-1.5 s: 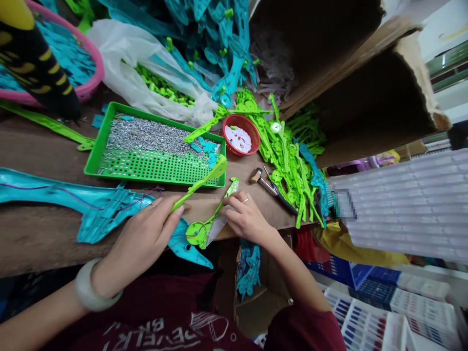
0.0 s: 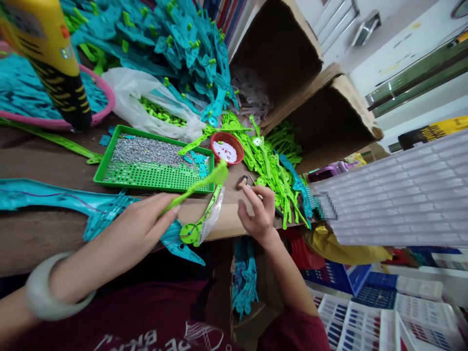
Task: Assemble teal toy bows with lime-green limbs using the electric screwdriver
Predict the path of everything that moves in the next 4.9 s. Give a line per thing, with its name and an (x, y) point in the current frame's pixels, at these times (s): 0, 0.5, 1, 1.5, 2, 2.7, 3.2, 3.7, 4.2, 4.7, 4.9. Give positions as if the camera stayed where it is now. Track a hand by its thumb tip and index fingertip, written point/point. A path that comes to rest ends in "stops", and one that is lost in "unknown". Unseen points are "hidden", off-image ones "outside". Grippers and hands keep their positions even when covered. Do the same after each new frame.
lime-green limb cover half: (197, 186) (257, 188) (246, 194) stops
left hand: (186, 209)/(192, 202) (205, 219)/(212, 214) (203, 221)/(207, 216) (203, 220)/(206, 216) (202, 222)/(204, 219) (197, 224)/(204, 222) (198, 223)/(204, 221) (189, 223)/(203, 221) (190, 220)/(203, 220) stops
right hand: (237, 201)/(229, 188) (256, 200)/(256, 194) (220, 210)/(220, 201) (217, 209)/(219, 199) (217, 209)/(213, 200) (211, 209)/(206, 206) (207, 210)/(207, 207) (210, 210)/(206, 209) (213, 206)/(212, 202) (215, 205)/(223, 186) (212, 205)/(217, 188)

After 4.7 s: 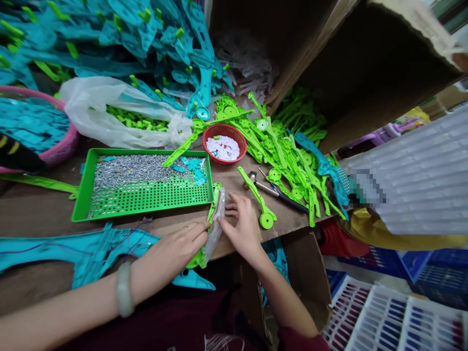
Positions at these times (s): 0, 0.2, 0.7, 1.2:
right hand: (219, 218)/(225, 194) (215, 218)/(219, 196) (218, 212)/(213, 202) (220, 204)/(218, 205)

